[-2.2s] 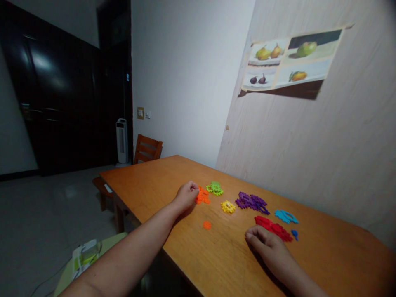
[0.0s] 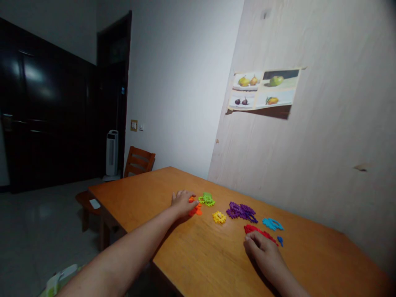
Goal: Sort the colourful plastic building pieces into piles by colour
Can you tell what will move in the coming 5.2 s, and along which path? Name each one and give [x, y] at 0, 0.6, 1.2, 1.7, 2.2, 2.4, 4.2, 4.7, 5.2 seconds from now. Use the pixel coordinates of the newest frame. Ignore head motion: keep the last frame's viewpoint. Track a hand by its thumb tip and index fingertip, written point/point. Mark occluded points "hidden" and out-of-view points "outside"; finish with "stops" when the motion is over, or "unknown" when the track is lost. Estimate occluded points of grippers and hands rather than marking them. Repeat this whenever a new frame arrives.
left hand: [197, 202]/[195, 198] [194, 204]/[194, 205] [200, 202]/[197, 204] [217, 184]/[214, 191] [250, 221]/[241, 230] [256, 238]/[246, 247] [254, 231]/[250, 243] [253, 231]/[249, 243] [254, 230]/[247, 241]
right hand: [247, 240]/[251, 250] [248, 238]/[251, 248] [270, 229]/[268, 236] [300, 229]/[297, 238] [290, 242]/[289, 238] [289, 243]/[289, 238] [248, 209]/[251, 208] [247, 212]/[247, 208] unknown

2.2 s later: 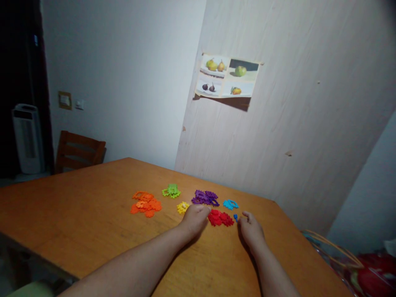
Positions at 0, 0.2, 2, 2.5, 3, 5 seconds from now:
purple square frame piece: [214, 204] [214, 204] [214, 204] [214, 204] [214, 204] [247, 204]
left hand: [212, 208]/[203, 218] [216, 222]/[207, 233] [215, 216]/[211, 228] stops
right hand: [242, 218]/[241, 214] [241, 219]/[241, 215] [212, 196]/[214, 194] [210, 198]/[211, 194] unknown

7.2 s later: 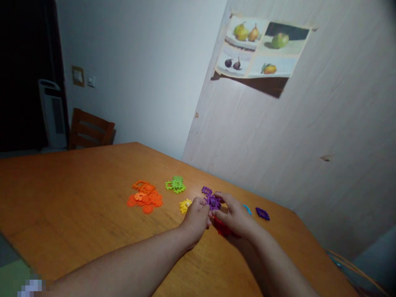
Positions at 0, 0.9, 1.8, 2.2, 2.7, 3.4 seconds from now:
purple toothed ring piece: [215, 201] hidden [265, 211] stops

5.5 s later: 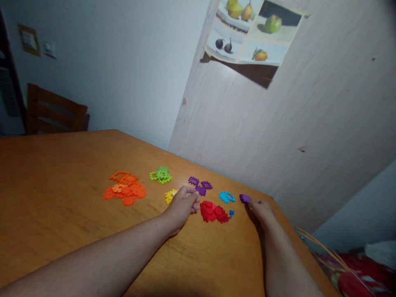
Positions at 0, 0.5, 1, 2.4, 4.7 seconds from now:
left hand: [199, 193]/[196, 193] [200, 193]/[196, 193] [199, 194]/[197, 194] [194, 193]/[193, 191] [190, 194]/[190, 192]

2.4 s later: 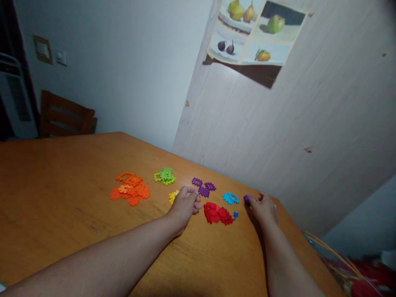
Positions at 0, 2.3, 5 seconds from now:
right hand: [250, 198]/[260, 196] [247, 191]/[248, 198] unknown

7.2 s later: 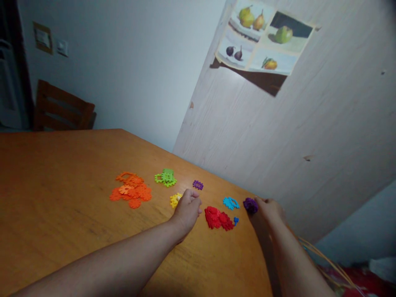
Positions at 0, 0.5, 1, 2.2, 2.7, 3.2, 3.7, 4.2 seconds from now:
purple toothed oval piece: [197, 185] [197, 185] [199, 185] [254, 200] [251, 202] hidden hidden hidden

